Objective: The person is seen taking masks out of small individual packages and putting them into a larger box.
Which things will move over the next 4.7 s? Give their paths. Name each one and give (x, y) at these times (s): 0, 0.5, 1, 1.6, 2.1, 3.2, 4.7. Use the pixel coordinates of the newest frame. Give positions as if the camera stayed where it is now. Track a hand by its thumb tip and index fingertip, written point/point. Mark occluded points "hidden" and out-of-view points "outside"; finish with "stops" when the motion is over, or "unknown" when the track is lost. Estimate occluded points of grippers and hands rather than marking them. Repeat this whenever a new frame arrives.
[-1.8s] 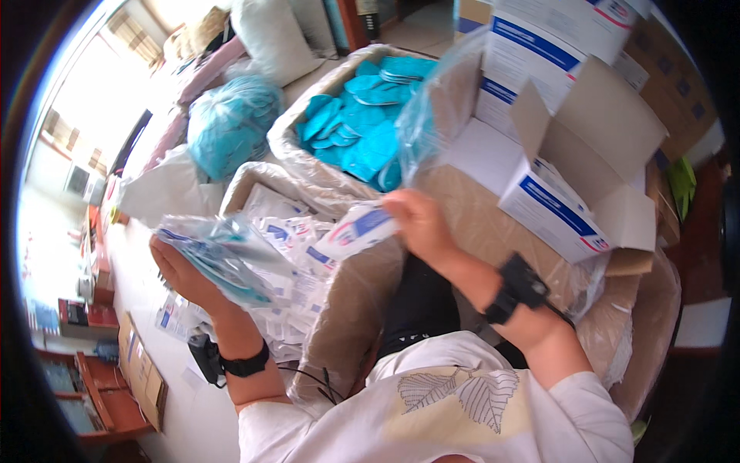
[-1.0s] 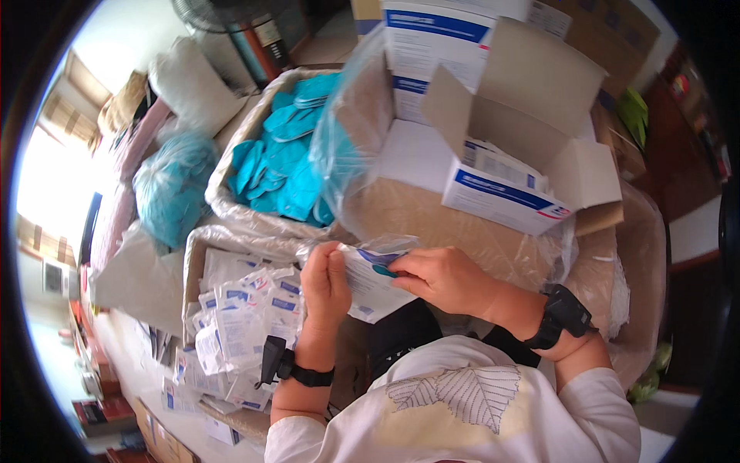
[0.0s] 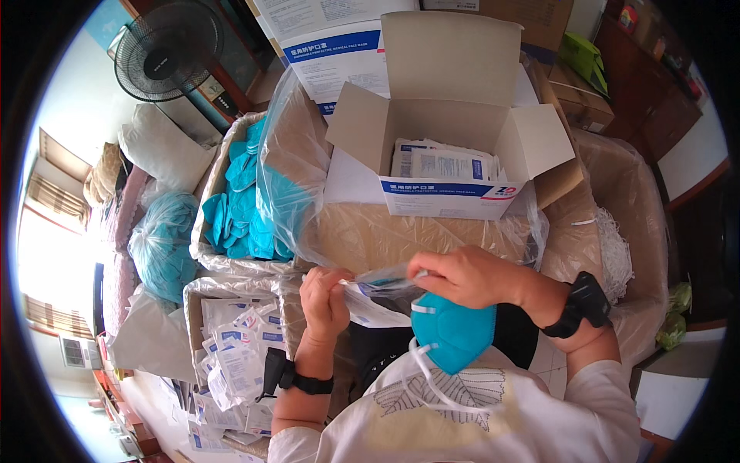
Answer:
white and blue mask wrappers (first pair): (376, 301) (365, 335) (316, 336) (272, 353) (253, 328) hidden hidden
teal folded mask: (453, 330) (435, 357) (387, 353) (489, 289) (468, 309) (450, 296) (352, 296)
teal folded mask: hidden hidden (321, 302) (417, 218) (402, 230) (446, 292) (350, 293)
white elastic mask straps: (434, 382) hidden hidden (478, 285) (420, 290) (477, 258) (424, 285)
left hand: (340, 279)/(346, 274) (365, 296)/(365, 287) (281, 305)/(282, 299) (306, 375)/(287, 358) (251, 317)/(259, 317) (455, 306)/(444, 281) (355, 231)/(352, 240)
right hand: (423, 282)/(415, 276) (392, 329)/(389, 321) (354, 298)/(357, 303) (465, 222)/(458, 230) (454, 240)/(445, 245) (490, 272)/(484, 281) (488, 297)/(483, 308)

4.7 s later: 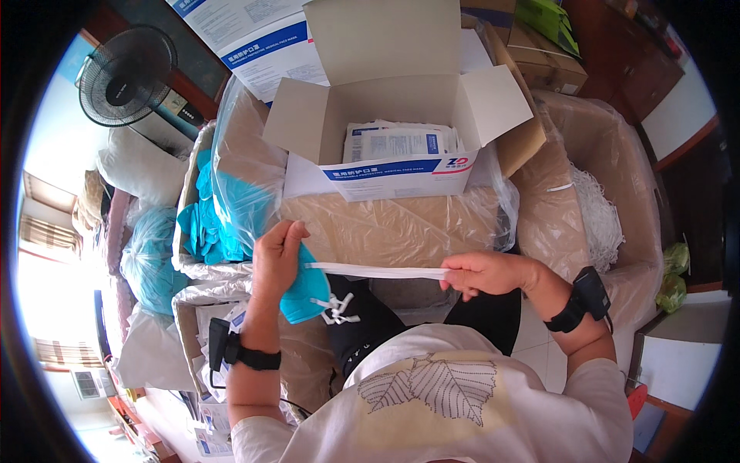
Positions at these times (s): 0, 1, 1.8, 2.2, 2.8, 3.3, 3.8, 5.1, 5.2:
teal folded mask: (303, 289) (322, 369) (279, 246) (273, 248) (275, 252) (343, 351) (335, 365) (325, 300) (327, 293)
teal folded mask: (301, 287) (320, 368) (274, 248) (268, 251) (272, 255) (340, 351) (333, 365) (322, 300) (324, 292)
white elastic mask straps: (376, 272) (414, 335) (342, 305) (330, 277) (333, 282) (371, 303) (373, 320) (368, 312) (361, 284)
left hand: (300, 225)/(302, 234) (375, 351)/(362, 346) (244, 156)/(273, 179) (232, 153)/(260, 170) (239, 179)/(258, 193) (388, 316)/(394, 304) (381, 348)/(365, 345) (309, 231)/(324, 253) (303, 224)/(320, 245)
right hand: (447, 278)/(445, 291) (474, 342)/(478, 344) (358, 266)/(342, 305) (382, 291)/(375, 307) (369, 291)/(358, 314) (379, 306)/(382, 300) (402, 341)/(413, 354) (409, 273)/(405, 280) (385, 291)/(386, 285)

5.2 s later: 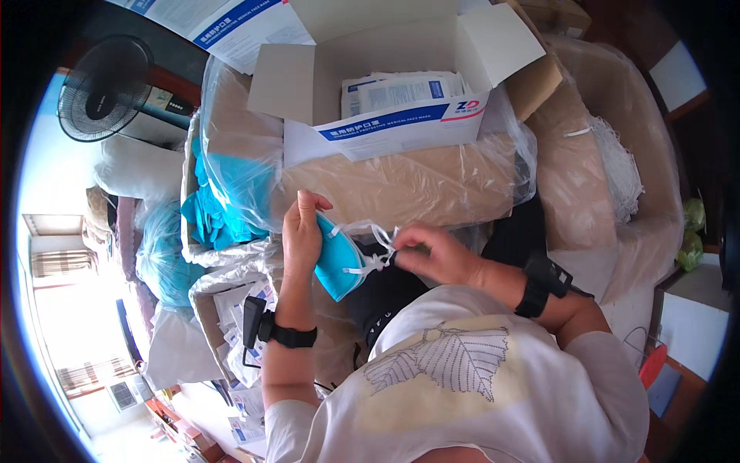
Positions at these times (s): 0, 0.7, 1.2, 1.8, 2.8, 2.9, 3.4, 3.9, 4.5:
teal folded mask: (339, 260) (371, 253) (345, 262) (374, 270) (296, 293) (312, 293) (363, 278) (361, 262) (193, 235)
teal folded mask: (335, 260) (368, 257) (342, 264) (362, 269) (292, 294) (308, 294) (360, 279) (359, 262) (190, 236)
white elastic mask straps: (375, 247) (376, 236) (361, 242) (354, 231) (357, 275) (363, 262) (381, 227) (360, 312) (654, 79)
left hand: (303, 190)/(325, 209) (336, 211)/(338, 206) (330, 202)/(342, 216) (346, 204)/(367, 215) (250, 231)/(286, 261) (259, 234)/(299, 254) (343, 227)/(348, 232) (353, 229)/(352, 238) (174, 261)/(192, 246)
right hand: (401, 251)/(401, 245) (370, 245)/(382, 239) (381, 255)/(396, 253) (362, 240)/(361, 236) (333, 277)/(349, 258) (343, 265)/(359, 256) (393, 231)/(385, 220) (364, 325)/(370, 316) (659, 94)/(662, 84)

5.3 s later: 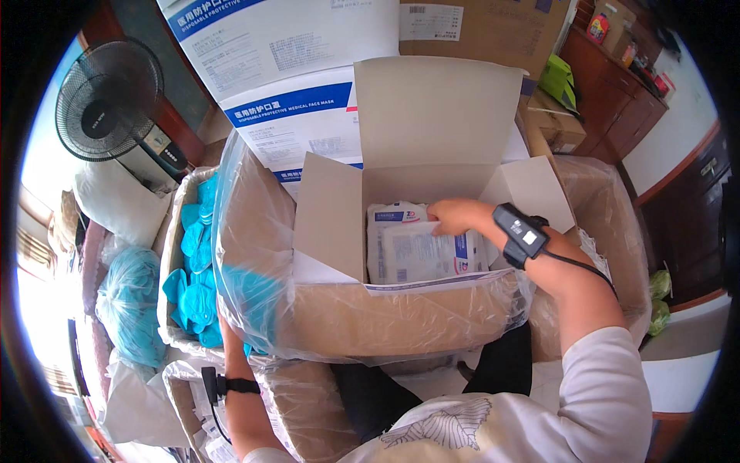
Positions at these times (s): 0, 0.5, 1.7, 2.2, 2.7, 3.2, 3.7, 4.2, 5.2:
white and blue mask wrappers (second pair): (425, 249) (410, 240) (494, 381) (478, 415) (466, 424) (449, 411) (444, 421) (453, 421) (456, 420)
left hand: (235, 305)/(225, 291) (244, 337)/(238, 320) (425, 357)/(436, 346) (453, 380)/(449, 359) (451, 400)/(450, 383) (452, 387)/(446, 380) (444, 373)/(439, 378) (455, 372)/(451, 376) (454, 377)/(448, 383)
right hand: (433, 235)/(436, 221) (407, 219)/(410, 209) (530, 337)/(525, 324) (477, 385)/(474, 374) (467, 391)/(472, 370) (471, 387)/(473, 374) (454, 387)/(467, 375) (468, 386)/(481, 374) (462, 393)/(474, 385)

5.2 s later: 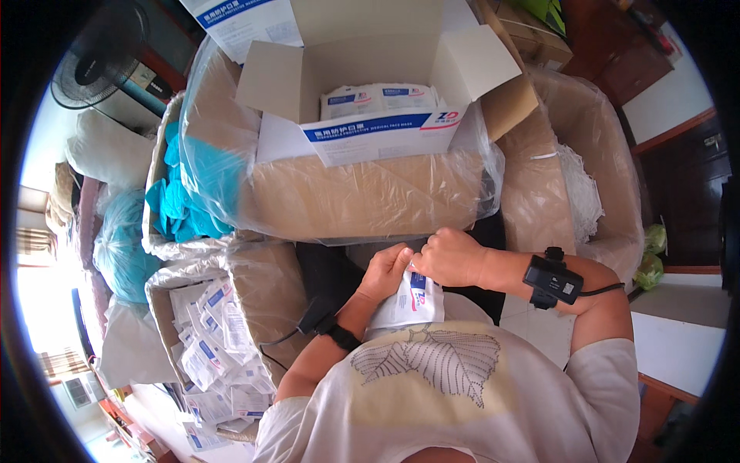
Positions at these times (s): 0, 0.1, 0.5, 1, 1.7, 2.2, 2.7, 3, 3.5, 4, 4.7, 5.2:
white and blue mask wrappers (second pair): (410, 301) (414, 304) (390, 286) (344, 246) (344, 241) (317, 249) (317, 254) (316, 236) (332, 253) (210, 295) (208, 335) (208, 335)
torn wrapper strip: hidden hidden (394, 303) (401, 274) (411, 246) hidden hidden hidden hidden hidden hidden hidden
teal folded mask: hidden hidden hidden (348, 234) (362, 203) (420, 274) (398, 285) (387, 268) (410, 274) (460, 239) (414, 258) (417, 235)
teal folded mask: hidden hidden hidden hidden hidden hidden hidden hidden hidden (333, 126) (316, 210) (369, 249)
left hand: (411, 252)/(407, 262) (416, 259)/(411, 270) (394, 245)/(402, 257) (312, 192)/(321, 208) (285, 195)/(302, 208) (266, 223)/(285, 218) (296, 208)/(299, 214) (289, 206)/(295, 212) (314, 204)/(314, 212) (161, 282)/(174, 281) (292, 219)/(308, 203) (366, 262)/(364, 243)
right hand: (418, 269)/(432, 263) (425, 277)/(438, 270) (407, 311)/(420, 305) (429, 292)/(435, 263) (411, 189)/(406, 189) (352, 230)/(359, 226) (335, 246)/(338, 238) (333, 222)/(339, 213) (346, 237)/(349, 226) (390, 102)/(385, 105) (390, 170)/(386, 190) (460, 200)/(437, 206)

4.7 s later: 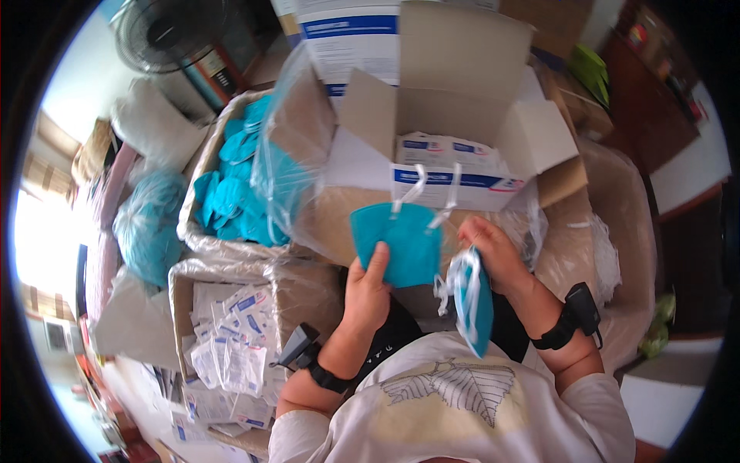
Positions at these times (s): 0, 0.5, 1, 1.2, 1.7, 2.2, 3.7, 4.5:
teal folded mask: (474, 301) (465, 282) (437, 279) (433, 283) (441, 289) (445, 293) (444, 282) (408, 355)
teal folded mask: (397, 243) (430, 288) (433, 279) (426, 278) (437, 286) (442, 288) (441, 282) (405, 354)
left hand: (375, 247)/(388, 236) (428, 298)/(424, 282) (435, 295)/(430, 275) (432, 292)/(426, 270) (435, 292)/(434, 277) (435, 281)/(432, 273) (473, 204)/(461, 216) (465, 330)/(481, 288)
right hand: (469, 221)/(460, 238) (507, 257)/(486, 259) (476, 269)/(467, 273) (465, 286)/(468, 280) (455, 290)/(457, 261) (463, 282)/(458, 268) (462, 261)/(461, 262) (461, 267)/(460, 283)

